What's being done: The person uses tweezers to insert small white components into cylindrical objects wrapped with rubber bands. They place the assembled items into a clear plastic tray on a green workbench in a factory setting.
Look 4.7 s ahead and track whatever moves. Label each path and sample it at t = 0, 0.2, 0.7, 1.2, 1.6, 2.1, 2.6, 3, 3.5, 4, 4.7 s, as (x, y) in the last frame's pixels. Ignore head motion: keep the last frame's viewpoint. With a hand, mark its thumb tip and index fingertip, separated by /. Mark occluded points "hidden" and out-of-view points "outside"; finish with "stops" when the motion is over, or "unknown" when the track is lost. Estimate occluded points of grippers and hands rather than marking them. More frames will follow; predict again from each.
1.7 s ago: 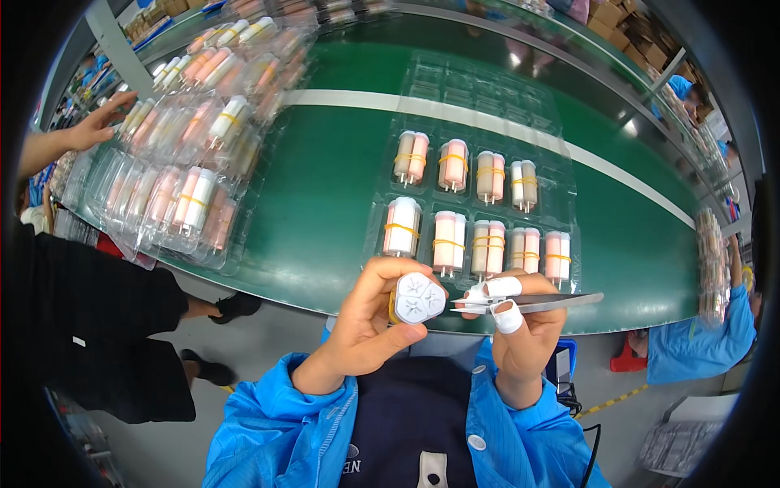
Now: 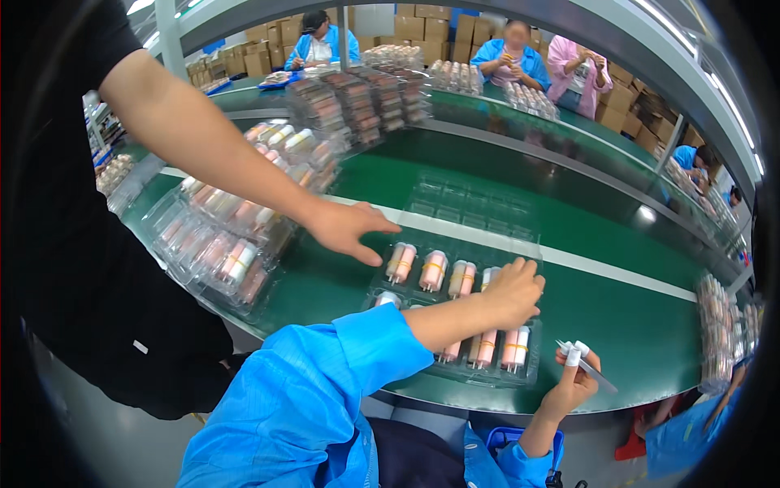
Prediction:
rubber-banded bundle of white and grey tubes: hidden (520, 286) (520, 286) (526, 292) (532, 297) (539, 303) (268, 191) (173, 204) (189, 217) (204, 243) (204, 243)
left hand: (533, 312)/(534, 288) (526, 344)/(534, 315) (510, 345)/(522, 314) (519, 315)/(527, 276) (521, 314)/(526, 274) (531, 322)/(549, 292) (274, 207)/(258, 169) (187, 212)/(172, 195) (196, 215)/(182, 201) (205, 203)/(196, 186) (218, 190)/(205, 179)

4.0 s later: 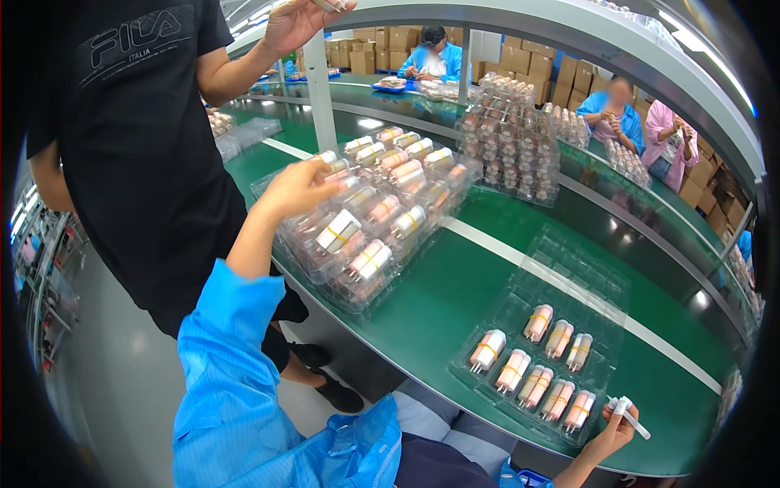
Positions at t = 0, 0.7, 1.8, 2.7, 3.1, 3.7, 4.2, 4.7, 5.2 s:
metal tweezers: (629, 417) (628, 417) (632, 424) (673, 275) (553, 205) (554, 222) (569, 219) stops
rubber-banded bundle of white and grey tubes: (338, 168) (336, 170) (479, 309) (531, 279) (522, 276) (501, 257) stops
stack of clear trays filled with tube bundles: (511, 149) (511, 149) (511, 149) (511, 149) (511, 149) (521, 153) (525, 151) stops
left hand: (337, 192)/(326, 171) (341, 180)/(327, 165) (485, 321)/(484, 309) (539, 279)/(537, 283) (532, 280)/(528, 274) (513, 259)/(509, 260) stops
right hand: (621, 405)/(624, 398) (621, 405)/(624, 399) (629, 411)/(628, 405) (656, 271)/(649, 268) (553, 218)/(554, 213) (559, 212)/(549, 212) (566, 210)/(562, 206) stops

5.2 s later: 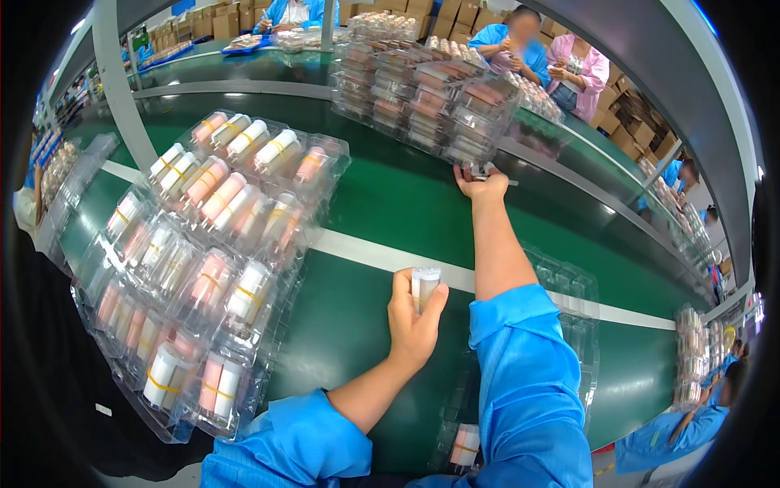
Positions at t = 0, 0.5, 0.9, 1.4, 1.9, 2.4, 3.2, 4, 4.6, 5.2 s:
metal tweezers: (494, 179) (538, 203) (565, 219) (588, 240) (648, 281) (588, 368) hidden (591, 410) (535, 473) (501, 469)
rubber-banded bundle of white and grey tubes: (424, 288) (417, 280) (410, 279) (408, 279) (421, 285) (413, 410) (242, 451) (400, 471) (447, 487) (288, 461)
stack of clear trays filled with tube bundles: (424, 104) (452, 124) (488, 147) (513, 171) (612, 288) stops
left hand: (440, 286)/(430, 278) (433, 278)/(423, 273) (425, 275)/(415, 269) (426, 276)/(417, 269) (431, 285)/(426, 277) (423, 411)/(424, 381) (258, 460)/(243, 430) (415, 481)/(408, 454) outside/(456, 467) (337, 437)/(291, 446)
right hand: (488, 169)/(480, 163) (531, 194)/(523, 187) (571, 210)/(555, 214) (593, 233)/(577, 240) (633, 280)/(627, 273) (575, 375)/(573, 363) (531, 300)/(508, 288) (583, 404)/(570, 396) (513, 480)/(521, 461) (485, 471)/(485, 458)

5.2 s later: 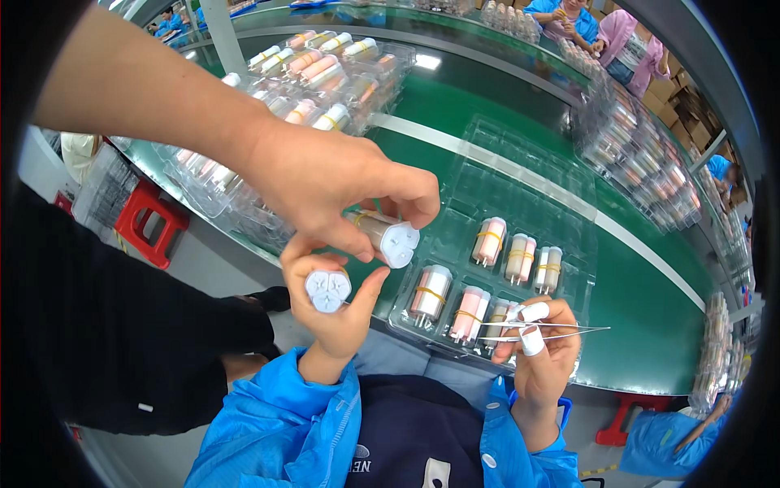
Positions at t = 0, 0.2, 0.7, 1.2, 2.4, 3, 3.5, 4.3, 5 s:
metal tweezers: (542, 331) (529, 318) (516, 300) (485, 278) (476, 266) (459, 259) (463, 258) (484, 264) (482, 265)
rubber-banded bundle of white and grey tubes: (232, 170) (232, 170) (232, 170) (232, 170) (232, 170) (232, 170) (232, 170) (232, 170) (271, 133)
rubber-banded bundle of white and grey tubes: (327, 289) (317, 278) (330, 289) (359, 285) (365, 273) (368, 269) (384, 267) (389, 181) (389, 181)
rubber-banded bundle of beige and pink tubes: (385, 237) (385, 237) (391, 254) (420, 257) (419, 238) (402, 236) (423, 243) (448, 247) (450, 237)
left hand: (383, 273)/(336, 263) (366, 257)/(322, 241) (386, 276)/(347, 237) (412, 291)/(386, 249) (410, 267)/(387, 235) (410, 273)/(394, 231) (412, 268)/(408, 227) (340, 173)/(333, 149) (270, 140)/(266, 124)
right hand: (526, 328)/(527, 315) (510, 316)/(512, 303) (483, 295)/(485, 287) (441, 288)/(445, 249) (434, 278)/(440, 233) (408, 277)/(425, 221) (414, 270)/(435, 229) (443, 270)/(462, 239) (433, 265)/(460, 228)

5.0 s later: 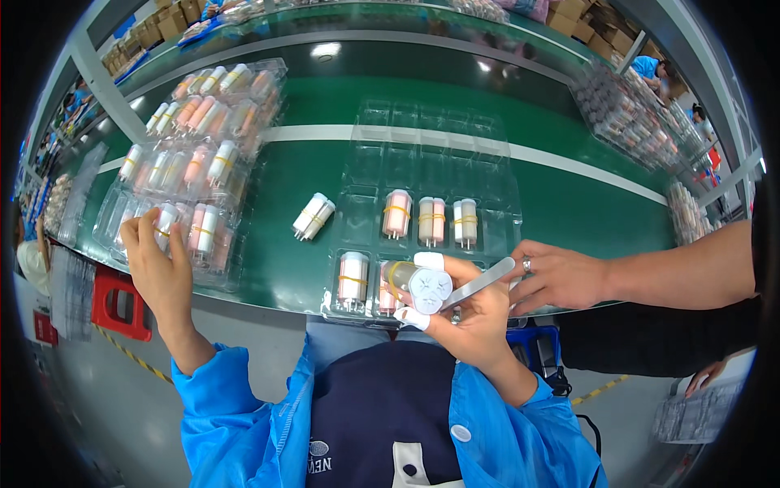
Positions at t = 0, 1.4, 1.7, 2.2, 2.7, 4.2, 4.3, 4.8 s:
metal tweezers: (463, 290) (453, 285) (448, 284) (482, 272) (473, 271) (479, 290) (481, 287) (482, 272)
rubber-banded bundle of beige and pink tubes: (420, 285) (412, 275) (400, 287) (382, 277) (383, 281) (380, 279) (378, 276) (396, 287)
left hand: (169, 228)/(157, 210) (164, 227)/(149, 210) (378, 306)/(375, 244) (383, 302)/(377, 255) (385, 304)/(379, 256) (376, 300)/(379, 259) (372, 298)/(377, 259) (393, 306)/(393, 264)
right hand: (408, 310)/(423, 257) (402, 300)/(419, 246) (399, 314)/(403, 260) (439, 285)/(441, 254) (454, 279)/(453, 253) (429, 298)/(435, 269) (432, 293)/(435, 268) (464, 271)/(456, 264)

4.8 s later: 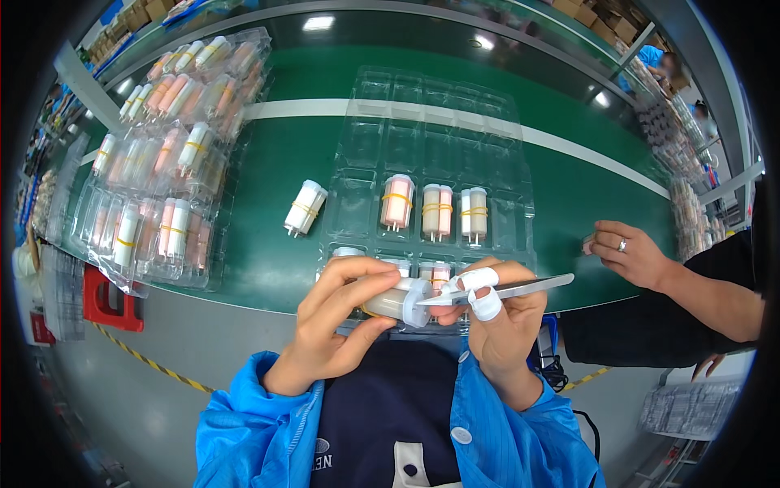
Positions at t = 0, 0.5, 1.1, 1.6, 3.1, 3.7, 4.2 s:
metal tweezers: (497, 292) (498, 308) (491, 297) (483, 284) (485, 319) (480, 315) (468, 325)
rubber-banded bundle of beige and pink tubes: (396, 300) (394, 296) (388, 293) (379, 292) (390, 297) (385, 288) (384, 285)
left hand: (393, 320)/(394, 275) (395, 321)/(392, 271) (389, 314)/(389, 270) (375, 315)/(377, 272) (391, 324)/(384, 273) (389, 317)/(381, 264) (385, 312)/(379, 263)
right hand: (477, 290)/(468, 280) (465, 311)/(466, 288) (466, 297)/(461, 283) (468, 284)/(457, 273) (457, 322)/(450, 304) (439, 320)/(440, 302) (424, 328)/(427, 309)

